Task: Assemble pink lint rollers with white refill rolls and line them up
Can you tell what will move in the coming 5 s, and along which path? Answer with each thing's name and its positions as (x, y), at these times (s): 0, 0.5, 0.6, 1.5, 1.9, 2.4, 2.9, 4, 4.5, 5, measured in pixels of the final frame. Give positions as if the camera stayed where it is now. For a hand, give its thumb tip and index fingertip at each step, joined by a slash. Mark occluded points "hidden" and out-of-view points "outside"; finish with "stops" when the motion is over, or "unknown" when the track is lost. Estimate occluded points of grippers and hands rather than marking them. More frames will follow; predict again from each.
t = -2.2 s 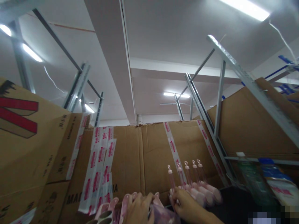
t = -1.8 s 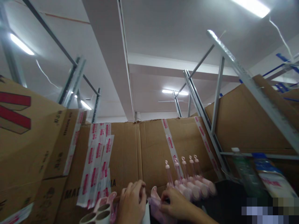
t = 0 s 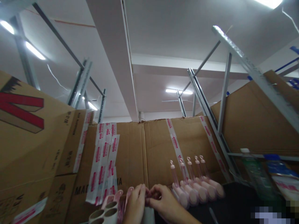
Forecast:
pink roller frame: (163, 197) (163, 197) (163, 197) (165, 200) (164, 201) (167, 201) (164, 201) (194, 208) outside (191, 223)
translucent purple roller cover: (168, 212) (168, 212) (168, 212) (172, 218) stops
right hand: (146, 203)/(149, 199) (150, 192)/(151, 194) (160, 185)/(159, 188) (172, 206)/(171, 206) (171, 208)/(171, 208) (172, 208)/(171, 208) (170, 210)/(171, 207) (191, 204)/(191, 207) (191, 218)/(194, 222) (188, 206)/(189, 211)

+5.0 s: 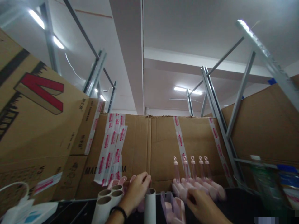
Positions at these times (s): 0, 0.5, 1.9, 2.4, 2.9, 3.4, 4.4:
translucent purple roller handle: hidden hidden (166, 177) (209, 204) hidden hidden (221, 220)
translucent purple roller cover: (170, 208) (170, 208) (170, 208) (170, 208) (170, 208) (166, 207) (164, 199)
left hand: (151, 177)/(151, 185) (148, 184)/(150, 183) (151, 201)/(152, 190) (151, 201)/(150, 192) (150, 205)/(149, 194) (150, 206)/(149, 194) (157, 199)/(155, 190)
right hand: (189, 199)/(189, 204) (151, 191)/(150, 186) (165, 162)/(164, 165) (205, 185)/(208, 189) unknown

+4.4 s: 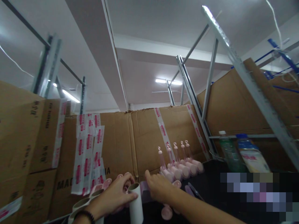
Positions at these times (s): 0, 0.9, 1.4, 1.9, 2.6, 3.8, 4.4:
white refill roll: (136, 205) (136, 205) (137, 205) (143, 205) (146, 210) stops
translucent purple roller cover: (147, 192) (153, 194) (154, 199) stops
round pink end cap: (154, 196) (154, 196) (154, 196) (166, 203) (162, 188) (143, 187) (143, 189)
left hand: (137, 195)/(136, 187) (137, 195)/(136, 187) (138, 197)/(136, 188) (144, 199)/(143, 189) (144, 199)/(144, 192) (141, 189)/(140, 191) (141, 191)/(141, 192)
right hand: (154, 188)/(147, 176) (157, 185)/(155, 181) (169, 199)/(167, 195) (169, 211)/(171, 202) (165, 193)/(165, 188) (144, 195)/(141, 187) (146, 201)/(142, 188)

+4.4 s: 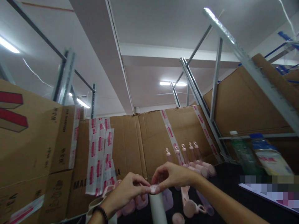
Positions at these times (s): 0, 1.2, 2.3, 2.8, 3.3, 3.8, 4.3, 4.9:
left hand: (153, 190)/(152, 192) (154, 193)/(152, 196) (102, 157)/(113, 146) (126, 158)/(136, 150) (137, 163)/(144, 155) (138, 162)/(145, 156) (140, 163)/(147, 157) (143, 164)/(155, 170)
right hand: (158, 199)/(153, 187) (158, 200)/(154, 190) (184, 136)/(175, 134) (171, 146)/(155, 152) (165, 153)/(151, 168) (163, 154)/(149, 165) (163, 154)/(150, 164) (160, 157)/(151, 172)

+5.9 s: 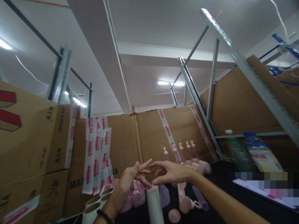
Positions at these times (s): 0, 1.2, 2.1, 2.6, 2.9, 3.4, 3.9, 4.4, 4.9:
white refill roll: (155, 206) (154, 205) (154, 204) (154, 199) (153, 191) (154, 190) (148, 201) (156, 207) (155, 207)
round pink end cap: (152, 188) (152, 187) (152, 187) (148, 180) (142, 178) (143, 177) hidden hidden hidden
left hand: (139, 164)/(149, 161) (140, 164)/(150, 162) (139, 164)/(151, 167) (134, 160)/(145, 157) (129, 157)/(144, 166) (132, 159)/(143, 155) (131, 157)/(140, 153) (132, 158)/(142, 154) (133, 157)/(143, 155)
right hand: (154, 185)/(147, 170) outside/(147, 203) outside/(158, 220) (168, 222)/(150, 195) (167, 209)/(150, 177) (168, 208)/(151, 175) (162, 196)/(151, 168) (155, 200)/(147, 169) (156, 198)/(147, 166)

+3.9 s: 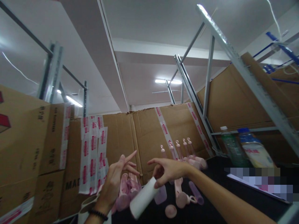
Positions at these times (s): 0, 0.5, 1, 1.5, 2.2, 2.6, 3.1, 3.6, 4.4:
white refill roll: (144, 198) (152, 204) stops
round pink end cap: (171, 211) (171, 211) (171, 211) (171, 211) (174, 211) (173, 210) (154, 177) (141, 180) (143, 185)
left hand: (125, 156)/(136, 152) (127, 157)/(137, 153) (128, 156)/(139, 153) (127, 158)/(138, 154) (130, 158)/(142, 160) (131, 158)/(142, 177) (133, 160)/(142, 180) (135, 162)/(144, 183) (138, 164)/(145, 185)
right hand: (158, 194)/(147, 166) (151, 197)/(143, 167) (152, 195)/(143, 165) (174, 206)/(175, 193) (176, 222)/(177, 209) (175, 222)/(176, 208) (159, 183)/(157, 179) (145, 184)/(144, 178) (148, 187)/(146, 182)

